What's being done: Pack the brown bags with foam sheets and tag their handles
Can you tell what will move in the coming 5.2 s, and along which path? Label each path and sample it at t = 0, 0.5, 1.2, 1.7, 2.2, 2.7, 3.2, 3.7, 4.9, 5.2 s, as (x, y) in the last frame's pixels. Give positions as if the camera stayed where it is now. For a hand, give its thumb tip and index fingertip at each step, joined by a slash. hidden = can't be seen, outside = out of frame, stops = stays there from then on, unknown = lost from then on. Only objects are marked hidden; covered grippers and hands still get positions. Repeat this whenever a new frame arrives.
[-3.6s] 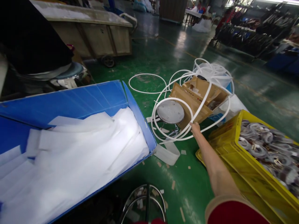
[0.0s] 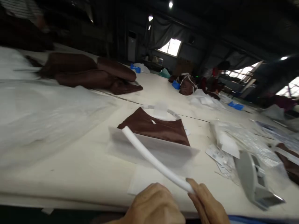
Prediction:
long coiled white foam tube: (161, 167) (160, 165) (163, 153) (163, 151) (159, 153) (164, 157) (205, 211) (224, 207) outside outside
bunch of short white foam tubes: hidden hidden hidden hidden hidden hidden hidden (216, 196) (206, 139) (209, 138)

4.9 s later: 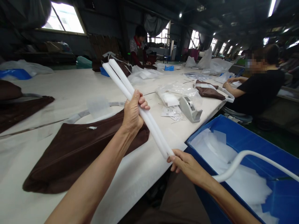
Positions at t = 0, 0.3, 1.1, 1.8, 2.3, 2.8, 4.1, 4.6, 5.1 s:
long coiled white foam tube: (229, 173) (225, 164) (261, 174) outside (253, 162) outside (244, 187) (233, 160) (223, 134)
bunch of short white foam tubes: (138, 112) (134, 110) (186, 148) (159, 114) (195, 143) (222, 162) (173, 122) (150, 104) (153, 108)
left hand: (141, 88)/(141, 96) (124, 82)/(127, 92) (194, 127)/(197, 132) (162, 101)/(162, 101) (205, 124)/(201, 124) (252, 163)/(244, 160) (168, 102)/(169, 102) (147, 92)/(147, 91) (160, 76)/(163, 81)
right hand: (170, 157)/(167, 163) (204, 138)/(204, 146) (186, 97)/(182, 101) (198, 158)/(195, 164) (250, 129)/(242, 128) (251, 114)/(237, 115) (228, 145)/(229, 152) unknown

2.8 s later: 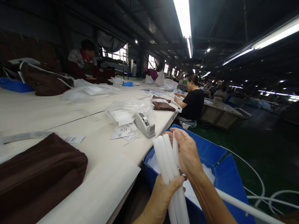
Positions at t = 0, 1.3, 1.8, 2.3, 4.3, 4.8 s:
long white foam sheet: (96, 193) (96, 193) (96, 193) (96, 193) hidden outside
long coiled white foam tube: (229, 199) (188, 201) (175, 176) (163, 153) (130, 140) (137, 176)
bunch of short white foam tubes: (171, 180) (112, 153) (90, 132) (87, 140) stops
bunch of short white foam tubes: hidden hidden hidden (98, 124) (125, 141) (115, 171)
left hand: (185, 176)/(185, 171) (104, 130)/(105, 129) (84, 117)/(85, 116) (94, 100)/(101, 105) (130, 153)/(142, 152) (114, 147)/(121, 146)
right hand: (178, 130)/(172, 131) (174, 160)/(175, 166) unknown

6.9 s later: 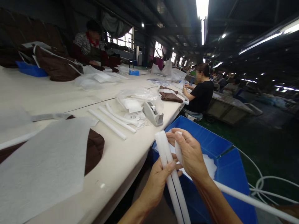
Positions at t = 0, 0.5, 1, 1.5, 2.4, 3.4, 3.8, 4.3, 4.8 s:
long coiled white foam tube: (229, 192) (226, 204) (235, 207) (233, 223) (223, 207) (242, 217) (242, 202) (216, 200) (234, 203)
bunch of short white foam tubes: (171, 177) (167, 182) (142, 141) (137, 140) (158, 186) (138, 146) (158, 174) (157, 180) (140, 152)
left hand: (176, 162)/(178, 156) (173, 163)/(175, 164) (138, 125)/(139, 123) (130, 123)/(129, 122) (166, 166)/(164, 156) (138, 131)/(138, 129) (161, 155)/(159, 151) (164, 167)/(159, 152) (143, 139)/(140, 134)
right hand: (176, 133)/(171, 132) (161, 132)/(157, 133) (182, 172)/(177, 174) (199, 164)/(199, 170) (153, 136)/(151, 137) (187, 172)/(188, 178) (190, 145)/(189, 142) (154, 136)/(154, 133) (169, 166)/(170, 173)

